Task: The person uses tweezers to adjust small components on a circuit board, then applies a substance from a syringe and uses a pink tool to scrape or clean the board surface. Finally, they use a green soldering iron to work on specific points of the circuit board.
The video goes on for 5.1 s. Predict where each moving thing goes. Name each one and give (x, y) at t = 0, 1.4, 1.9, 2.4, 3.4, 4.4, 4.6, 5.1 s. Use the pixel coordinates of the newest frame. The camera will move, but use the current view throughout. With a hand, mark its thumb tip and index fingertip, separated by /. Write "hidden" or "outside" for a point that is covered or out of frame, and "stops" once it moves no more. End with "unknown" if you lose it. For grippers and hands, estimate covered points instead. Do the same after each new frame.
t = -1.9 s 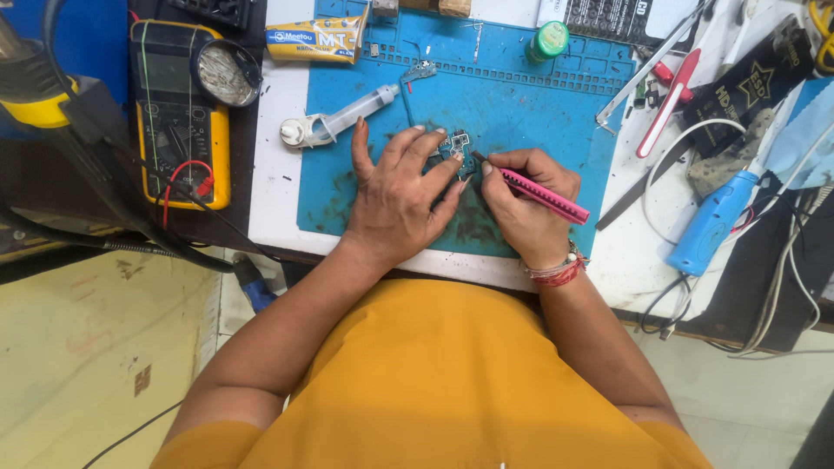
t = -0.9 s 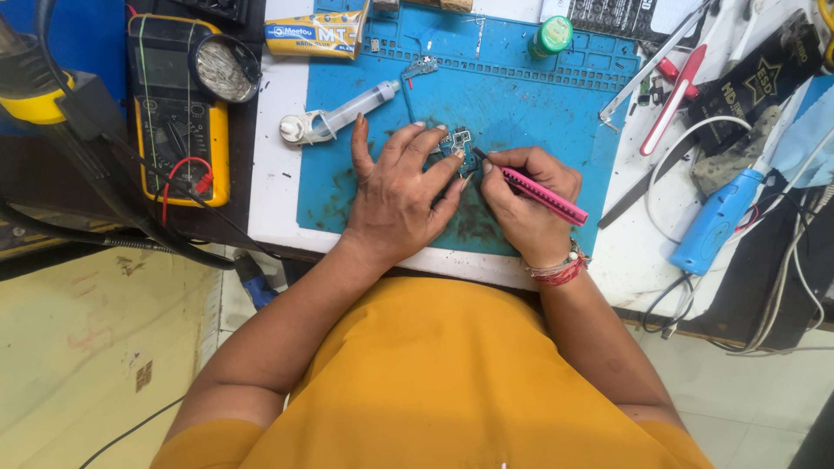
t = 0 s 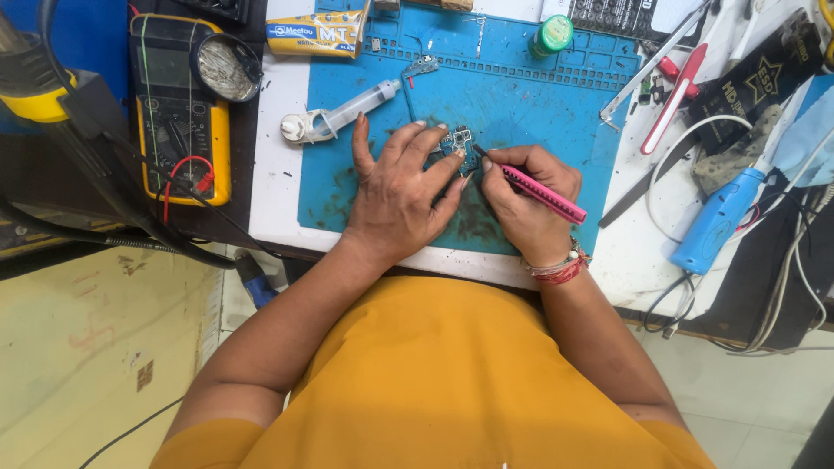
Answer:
pink utility knife: (532, 188) (589, 113) stops
right hand: (490, 160)/(495, 155) (579, 146)/(594, 150) unknown

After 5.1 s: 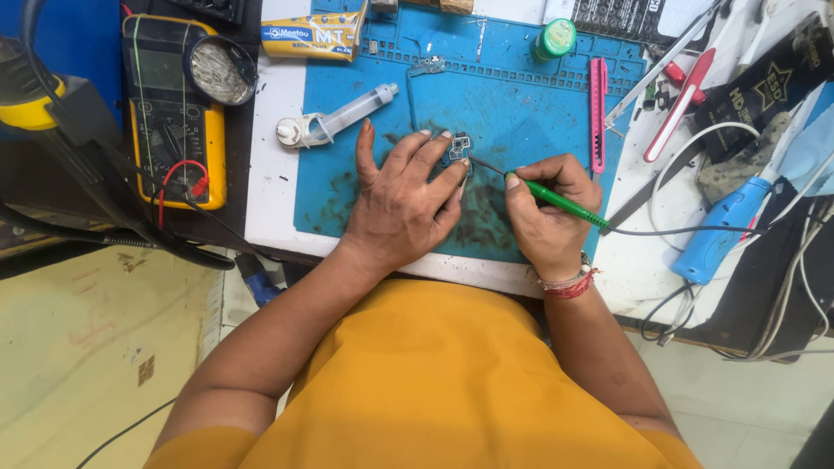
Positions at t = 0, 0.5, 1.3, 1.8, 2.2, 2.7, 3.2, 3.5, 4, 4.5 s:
green soldering iron: (547, 195) (548, 194) (544, 193) (543, 192) (553, 177) (540, 210) (532, 209) stops
right hand: (515, 176)/(525, 177) (516, 175)/(526, 177) (514, 173)/(523, 175) (512, 172)/(524, 175) (527, 161)/(536, 151) (517, 185)/(529, 183) (506, 189)/(519, 190) stops

